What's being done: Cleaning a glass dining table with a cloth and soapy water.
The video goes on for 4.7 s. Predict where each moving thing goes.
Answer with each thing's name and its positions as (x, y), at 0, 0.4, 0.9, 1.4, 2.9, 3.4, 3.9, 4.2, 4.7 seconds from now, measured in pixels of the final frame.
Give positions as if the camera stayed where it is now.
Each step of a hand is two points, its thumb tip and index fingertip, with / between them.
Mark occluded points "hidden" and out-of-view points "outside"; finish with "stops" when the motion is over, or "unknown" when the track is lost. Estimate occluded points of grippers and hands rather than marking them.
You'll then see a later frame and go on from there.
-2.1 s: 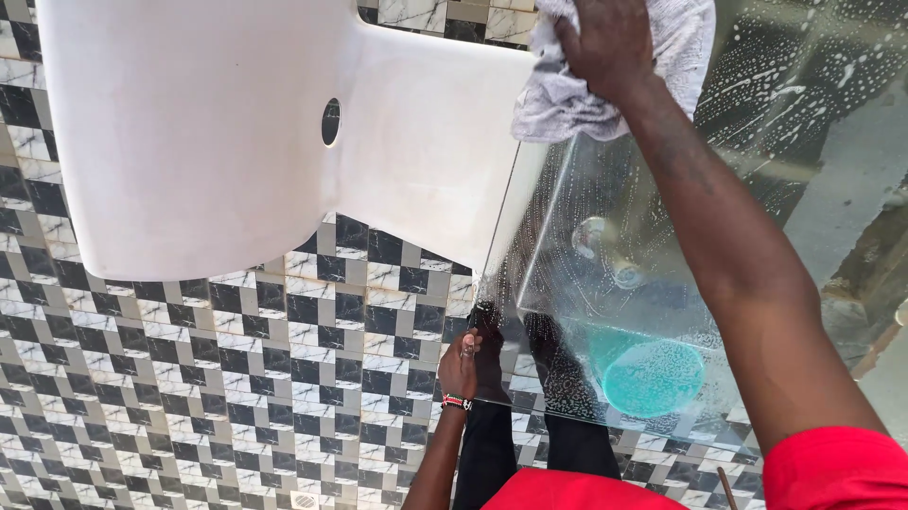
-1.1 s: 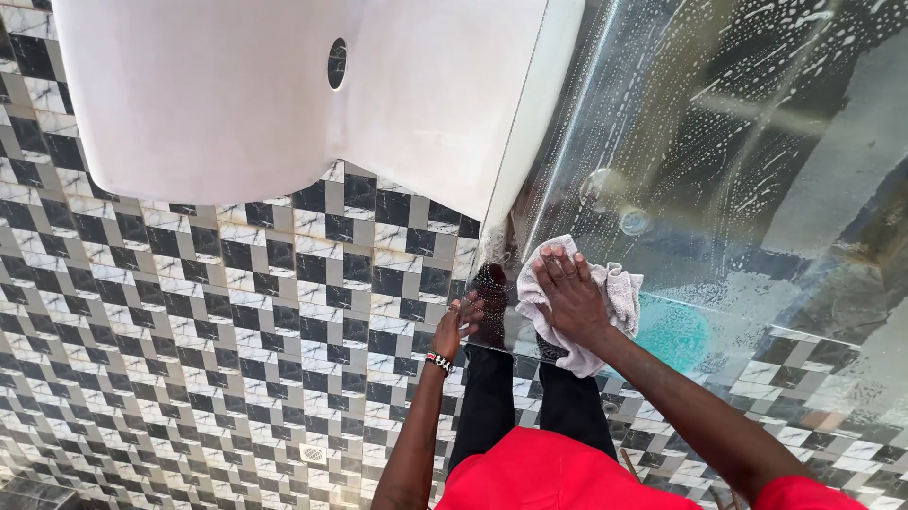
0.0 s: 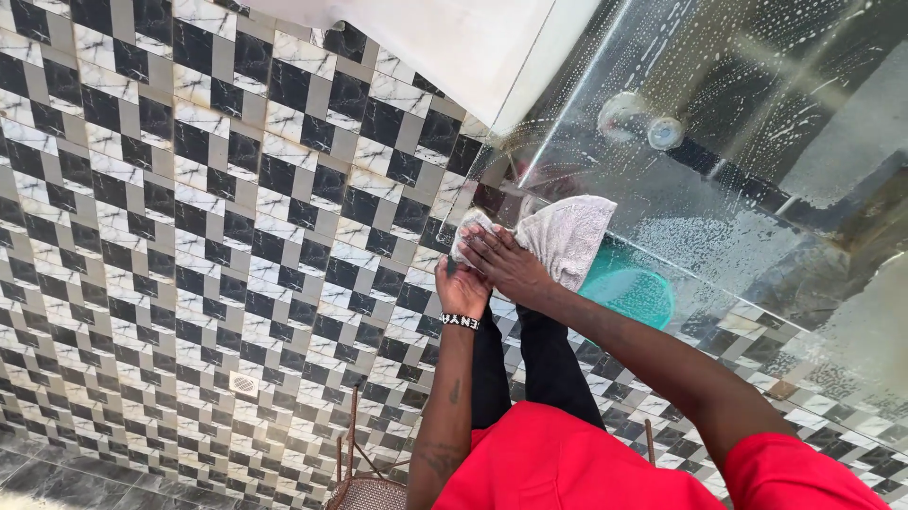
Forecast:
white cleaning cloth: (546, 244) (528, 245) (672, 298) (660, 255) hidden (803, 159) outside outside outside
left hand: (441, 258)/(474, 242) (408, 230)/(455, 209) (558, 289)/(585, 292) (521, 231)/(513, 202) (741, 126)/(744, 48) (780, 75)/outside (775, 74)/outside (765, 81)/(779, 1) (762, 86)/(776, 4)
right hand: (482, 271)/(461, 241) (440, 246)/(434, 211) (632, 297)/(668, 266) (643, 196)/(692, 183) unknown

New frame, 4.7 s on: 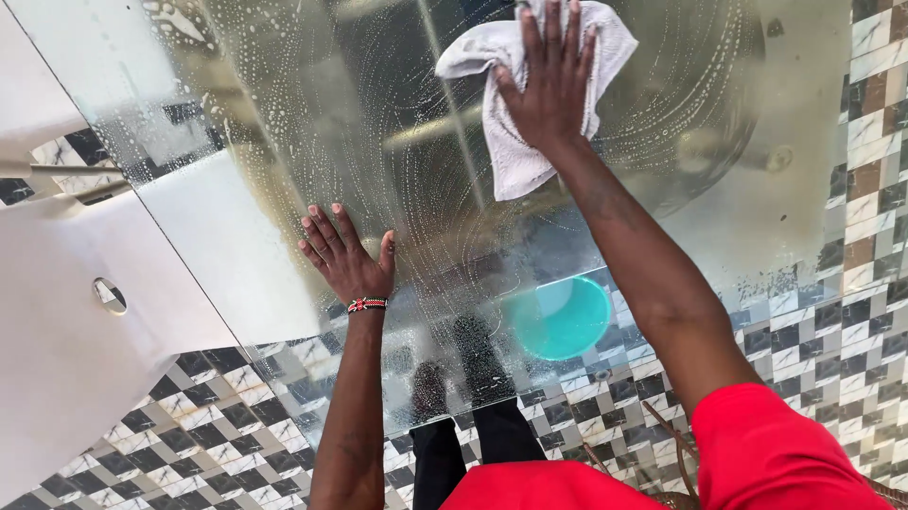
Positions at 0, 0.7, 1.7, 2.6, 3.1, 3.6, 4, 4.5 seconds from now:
white cleaning cloth: (539, 85) (482, 236) (465, 293) (394, 326) (398, 322) (584, 355) (473, 378) (756, 309)
left hand: (390, 229)/(333, 202) (395, 229)/(330, 199) (397, 247)/(343, 212) (405, 417)/(391, 375) (445, 431)/(456, 394) (422, 332)/(404, 283) (454, 342)/(433, 295) (503, 360)/(458, 318)
right hand: (502, 75)/(533, 18) (438, 224)/(476, 180) (426, 288)/(459, 252) (345, 330)/(361, 296) (372, 359)/(369, 319) (530, 340)/(582, 328) (433, 393)/(446, 354) (732, 297)/(780, 277)

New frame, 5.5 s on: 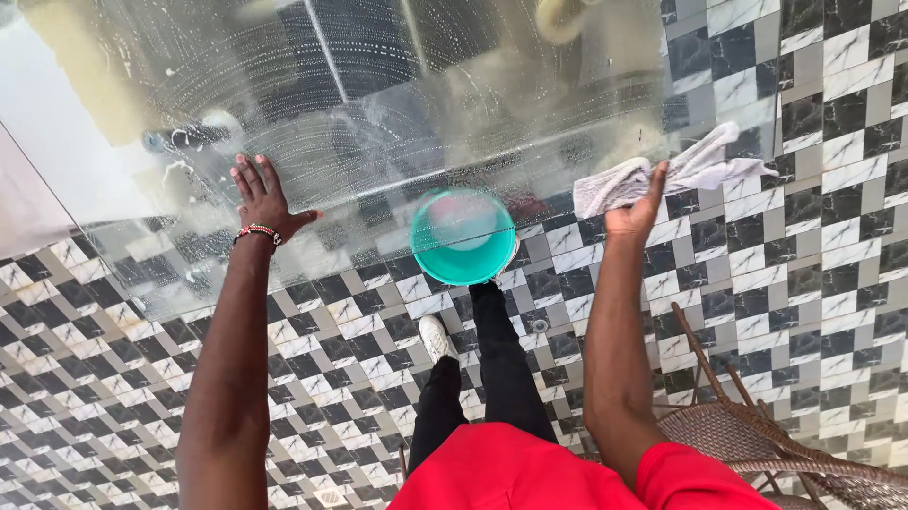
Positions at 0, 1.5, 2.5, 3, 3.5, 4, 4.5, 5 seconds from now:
white cleaning cloth: (660, 173) (488, 212) (627, 59) outside (746, 114) outside (759, 66) outside
left hand: (325, 220)/(262, 158) (340, 220)/(276, 165) (574, 173)/(512, 121) (713, 271)/(658, 248) (657, 328)/(634, 325) (694, 202)/(653, 215) (656, 185)/(638, 217) (660, 170)/(651, 202)
right hand: (664, 170)/(660, 158) (452, 234)/(466, 187) (621, 152)/(591, 110) (611, 36)/outside (707, 175)/(703, 121) outside (783, 24)/(741, 52) outside

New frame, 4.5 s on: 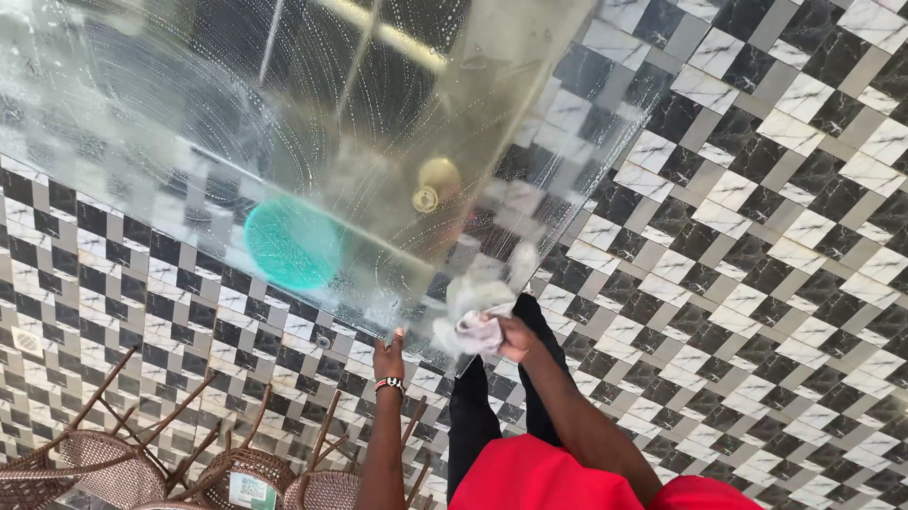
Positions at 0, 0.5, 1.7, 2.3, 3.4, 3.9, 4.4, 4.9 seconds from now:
white cleaning cloth: (477, 312) (614, 156) (388, 183) (342, 197) outside (583, 2) outside outside
left hand: (396, 321)/(379, 329) (404, 315)/(393, 327) (402, 312)/(386, 311) (369, 163)/(315, 179) outside outside outside outside
right hand: (500, 302)/(482, 294) (624, 141)/(638, 132) (359, 213)/(372, 162) (627, 116)/(642, 88) (757, 42)/(718, 69) outside outside outside

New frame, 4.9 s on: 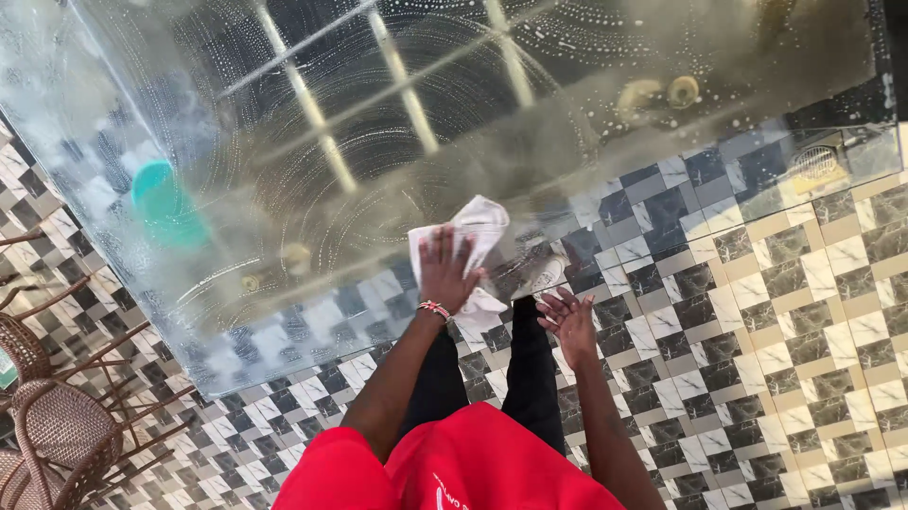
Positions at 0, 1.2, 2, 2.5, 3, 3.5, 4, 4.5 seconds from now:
white cleaning cloth: (458, 259) (500, 258) (591, 117) (321, 151) (666, 53) (419, 161) (738, 113) (533, 160)
left hand: (485, 271)/(471, 235) (528, 267)/(491, 236) (636, 128)/(599, 81) (321, 105)/(275, 115) (714, 61)/(699, 3) (444, 126)/(390, 114) (825, 148)/(810, 83) (550, 118)/(496, 122)
right hand: (592, 300)/(557, 292) (644, 287)/(622, 296) (673, 277)/(651, 278) (777, 196)/(767, 217) (798, 176)/(782, 196) (800, 186)/(778, 202) (783, 193)/(766, 188) (816, 181)/(795, 182)

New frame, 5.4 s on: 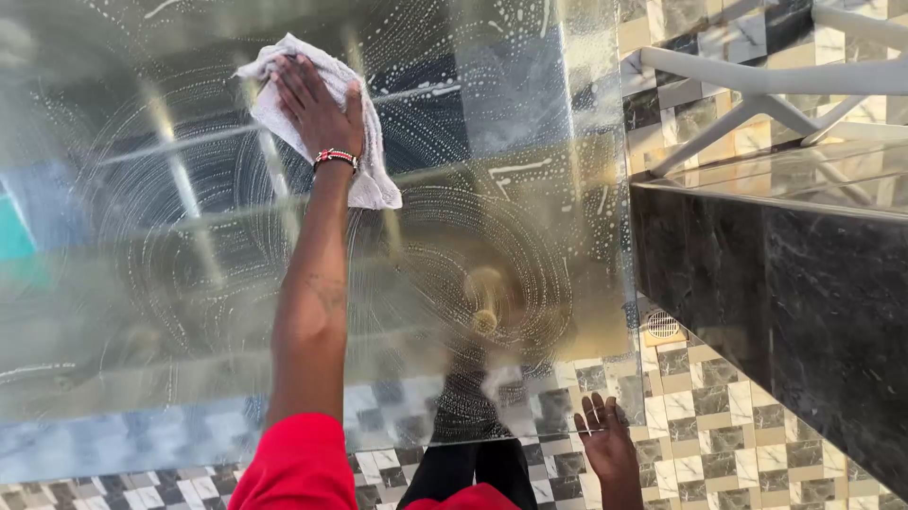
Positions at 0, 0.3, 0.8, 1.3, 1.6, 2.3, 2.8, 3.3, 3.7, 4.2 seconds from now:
white cleaning cloth: (319, 119) (551, 158) (419, 86) (590, 50) (598, 293) (604, 245) (583, 420) (613, 366) (620, 397) (611, 390)
left hand: (362, 87)/(303, 58) (588, 190)/(580, 135) (455, 101)/(441, 40) (653, 101)/(657, 23) (600, 340)/(624, 288) (642, 267)/(635, 211) (596, 457)/(596, 408) (638, 369)/(605, 340) (657, 449)/(626, 415) (647, 408)/(621, 369)
right hand: (616, 399)/(615, 396) (622, 397)/(622, 393) (627, 403)/(612, 404) (633, 406)/(613, 410) (638, 405)/(608, 402) (647, 424)/(608, 397) (664, 439)/(626, 419) (633, 459)/(601, 447) (673, 411)/(675, 402) (641, 357)/(630, 346)

